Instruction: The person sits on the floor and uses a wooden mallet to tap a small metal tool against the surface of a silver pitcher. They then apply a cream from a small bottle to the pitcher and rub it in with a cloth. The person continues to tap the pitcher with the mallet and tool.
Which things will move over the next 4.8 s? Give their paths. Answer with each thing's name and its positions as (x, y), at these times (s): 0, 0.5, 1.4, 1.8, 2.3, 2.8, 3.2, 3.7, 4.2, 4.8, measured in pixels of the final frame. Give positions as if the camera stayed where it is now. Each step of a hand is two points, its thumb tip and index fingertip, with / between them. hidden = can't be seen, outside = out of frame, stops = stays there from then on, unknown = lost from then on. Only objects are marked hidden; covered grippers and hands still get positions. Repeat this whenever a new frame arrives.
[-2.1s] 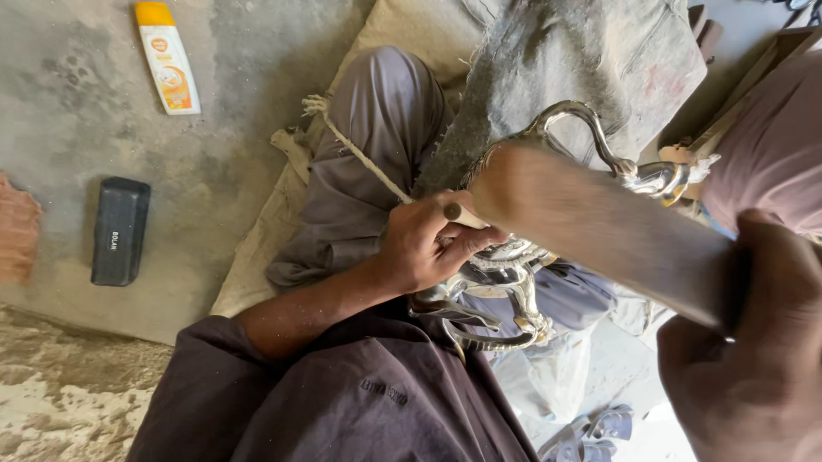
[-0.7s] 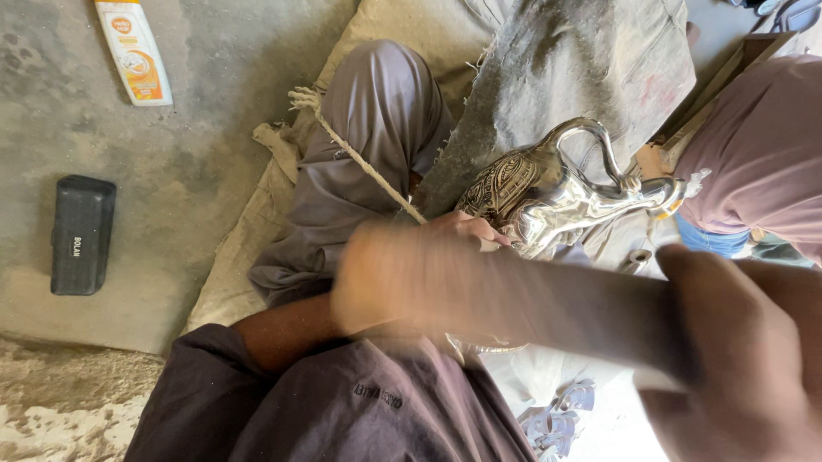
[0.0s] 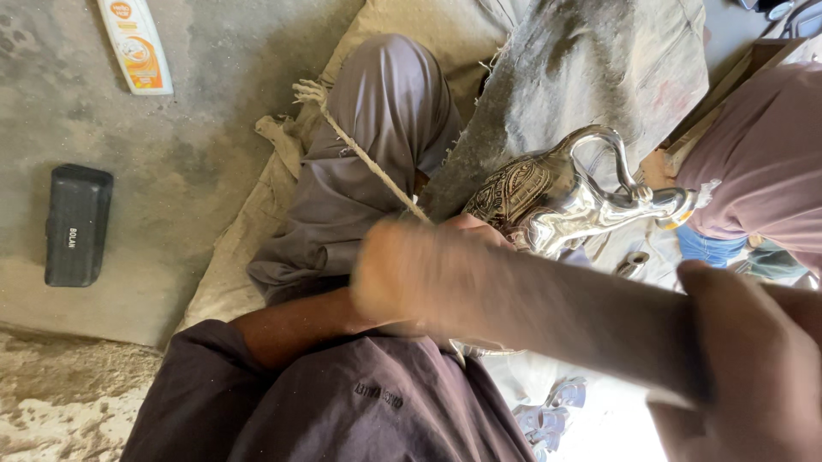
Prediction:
wooden mallet stick: (565, 313) (568, 294) (536, 297) (554, 314) (741, 373) (668, 338) (742, 381) (753, 335) (736, 310) (700, 338)
small metal chisel: hidden (428, 245) hidden hidden (619, 265) (628, 299) (631, 302) (622, 276) (555, 244) (531, 296)
left hand: (504, 278)/(494, 256) (480, 293)/(499, 261) (493, 276)/(481, 259) (493, 287)/(491, 255) (593, 249)/(641, 261) (609, 252)/(648, 278) (595, 254)/(662, 289) (577, 234)/(660, 266) (559, 273)/(563, 249) (534, 310)/(548, 298)
right hand: (662, 329)/(694, 289) (654, 323)/(677, 281) (613, 293)/(609, 251) (645, 328)/(655, 290) (674, 356)/(723, 344) (672, 344)/(704, 356) (675, 339)/(719, 341) (685, 321)/(709, 325) (683, 328)/(728, 314) (766, 370)/(813, 347)

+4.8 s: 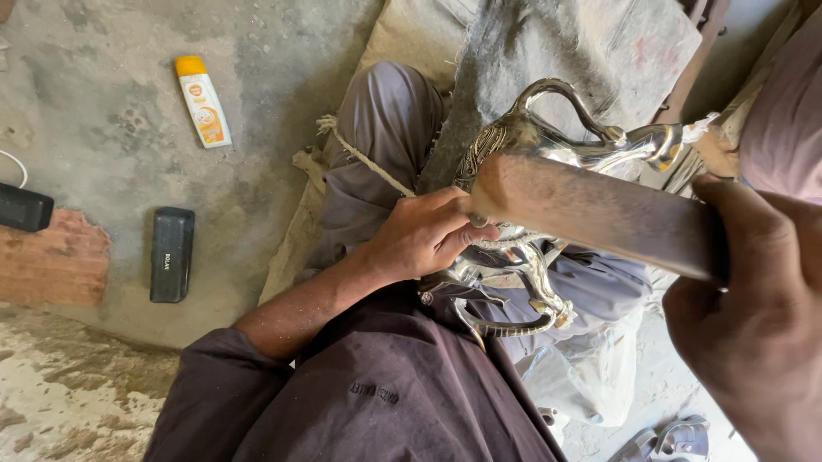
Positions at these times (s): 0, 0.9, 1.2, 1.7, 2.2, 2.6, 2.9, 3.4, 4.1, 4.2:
wooden mallet stick: (629, 222) (598, 252) (584, 234) (662, 224) (649, 278) (580, 237) (570, 230) (581, 264) (480, 199) (452, 201)
small metal chisel: (479, 222) hidden hidden (489, 202) (536, 243) hidden hidden hidden hidden (423, 244)
left hand: (488, 238)/(492, 220) (469, 233)/(475, 216) (475, 234)/(477, 219) (501, 222)/(511, 189) (516, 224)/(556, 236) (482, 233)/(486, 211) (472, 225)/(477, 193) (475, 228)/(505, 212) (460, 230)/(457, 211) (456, 228)/(455, 209)
right hand: (712, 245)/(725, 195) (679, 265)/(676, 206) (669, 258)/(677, 205) (683, 261)/(715, 221) (684, 269)/(714, 264) (664, 270)/(668, 239) (635, 254)/(665, 211) (649, 269)/(676, 257) (537, 181)/(569, 180) (521, 179)/(549, 175)

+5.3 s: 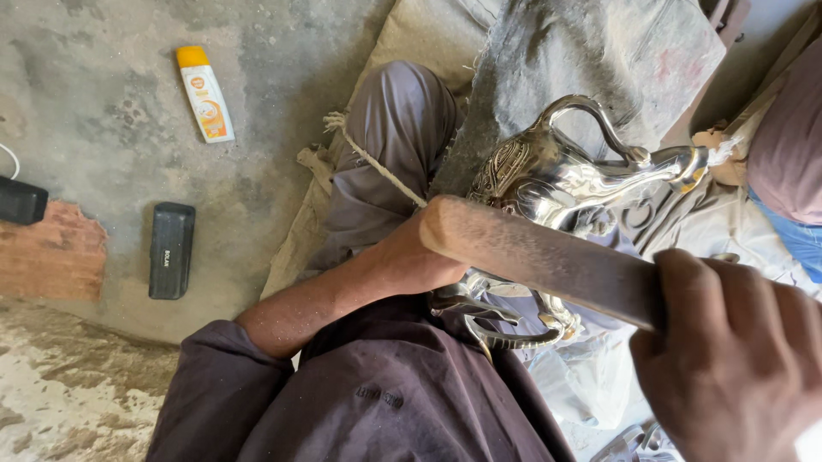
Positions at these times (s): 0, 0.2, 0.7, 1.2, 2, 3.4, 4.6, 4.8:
wooden mallet stick: (572, 267) (626, 276) (485, 242) (608, 249) (705, 292) (505, 192) (649, 277) (624, 238)
small metal chisel: (447, 213) (450, 202) hidden hidden (544, 254) (434, 227) (520, 251) (498, 221)
left hand: (483, 257)/(499, 243) (476, 223)/(466, 202) (472, 246)/(469, 226) (492, 248)/(514, 233) (517, 231)/(558, 254) (465, 229)/(459, 202) (490, 232)/(536, 235) (486, 228)/(515, 215)
right hand: (667, 286)/(669, 268) (671, 317)/(708, 274) (603, 242)/(593, 184) (703, 303)/(698, 251) (673, 277)/(706, 264) (624, 210)/(598, 141) (672, 276)/(693, 251) (665, 257)/(677, 235)

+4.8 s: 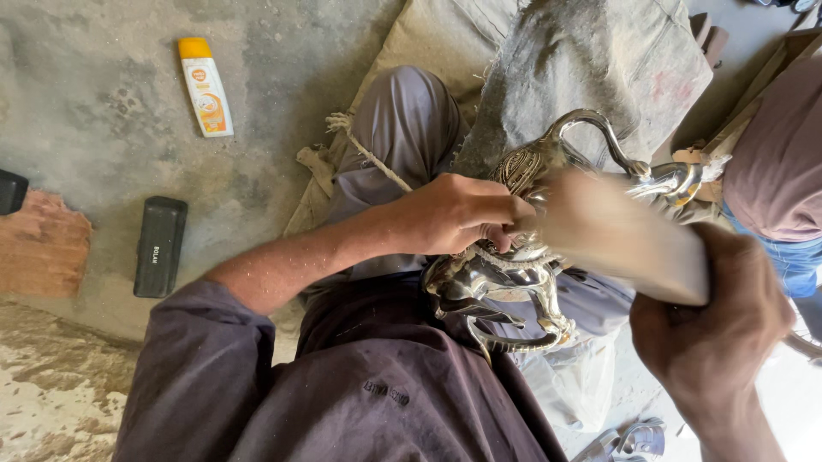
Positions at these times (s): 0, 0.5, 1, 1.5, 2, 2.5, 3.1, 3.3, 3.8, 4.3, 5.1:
wooden mallet stick: (636, 244) (535, 178) (657, 209) (701, 304) (766, 274) (583, 242) (618, 306) (640, 314) (640, 273) (626, 293) (751, 299)
small metal chisel: (516, 225) (478, 210) (509, 231) (530, 256) (502, 247) (475, 242) (505, 268) (514, 275) (484, 231) (498, 210) (524, 172)
left hand: (501, 231)/(536, 219) (495, 224)/(485, 217) (505, 249)/(520, 227) (504, 254)/(551, 250) (498, 256)/(518, 240) (487, 255)/(486, 236) (496, 278)/(509, 256) (488, 267)/(513, 256) (494, 245)/(495, 228) (497, 254)/(529, 252) (530, 207)/(529, 170)
right hand: (673, 263)/(687, 243) (624, 167)/(626, 164) (663, 270)/(714, 234) (698, 315)/(724, 301) (678, 274)/(716, 253) (670, 264)/(656, 225) (666, 287)/(684, 269) (676, 302)/(689, 276) (682, 290)/(697, 258) (686, 300)/(707, 277) (674, 337)/(732, 334)

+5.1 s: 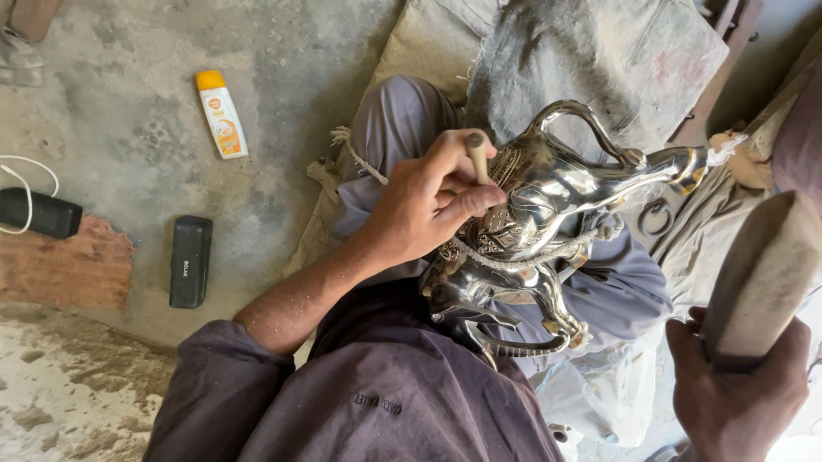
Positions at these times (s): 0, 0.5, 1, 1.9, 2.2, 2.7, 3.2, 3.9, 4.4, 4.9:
wooden mallet stick: (760, 285) (789, 338) (744, 316) (615, 124) (528, 87) (687, 198) (654, 247) (685, 231) (677, 108) (592, 97)
small metal chisel: (480, 162) (601, 234) (601, 244) (500, 178) (481, 192) (539, 188) (559, 167) (557, 202) (519, 174) (494, 164)
left hand: (489, 197)/(486, 160) (564, 208)/(640, 215) (566, 209)/(632, 224) (521, 195)/(508, 180) (500, 194)/(494, 184) (544, 212)/(561, 178) (545, 200)/(581, 155) (524, 202)/(575, 190) (522, 202)/(518, 174) (515, 185)/(496, 176)
right hand: (676, 331)/(742, 326) (699, 325)/(767, 316) (698, 305)/(728, 296) (715, 151)/(696, 88) (645, 97)/(642, 40) (753, 240)/(777, 178) (689, 292)/(705, 260) (719, 230)/(736, 217) (703, 156)/(713, 110) (660, 70)/(661, 52)

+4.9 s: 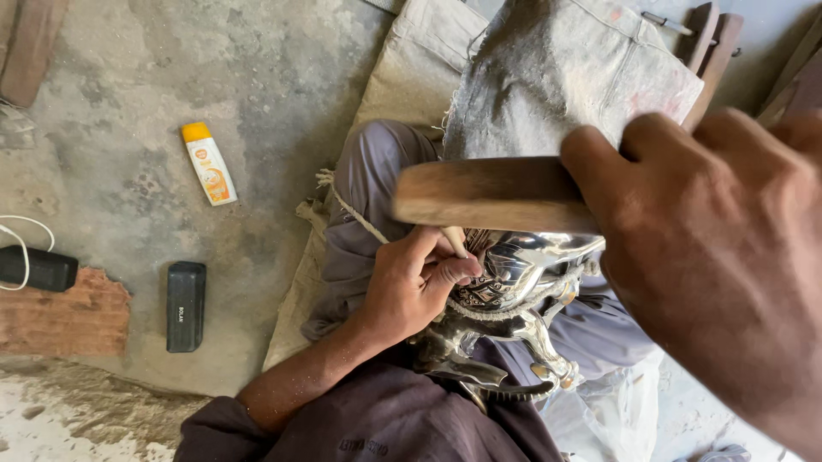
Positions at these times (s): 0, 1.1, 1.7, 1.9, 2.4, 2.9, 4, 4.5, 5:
wooden mallet stick: (539, 195) (687, 313) (697, 385) (651, 317) (737, 271) (758, 277) (611, 237) (626, 270) (670, 361)
small metal chisel: (457, 243) (496, 280) (525, 318) (506, 286) (491, 267) (476, 273) (431, 263) (497, 262) (538, 310)
left hand: (479, 264)/(460, 254) (482, 292)/(505, 275) (494, 285)/(528, 306) (491, 287)/(514, 290) (476, 285)/(503, 262) (474, 287)/(491, 265) (454, 277)/(440, 264) (497, 290)/(507, 266) (507, 274)/(554, 303)
right hand: (601, 176)/(602, 155) (698, 345)/(709, 302) (694, 377)/(726, 351) (688, 369)/(701, 328) (697, 307)/(707, 272) (691, 299)/(697, 261) (546, 222)/(560, 215) (692, 310)/(690, 269) (695, 365)/(720, 361)

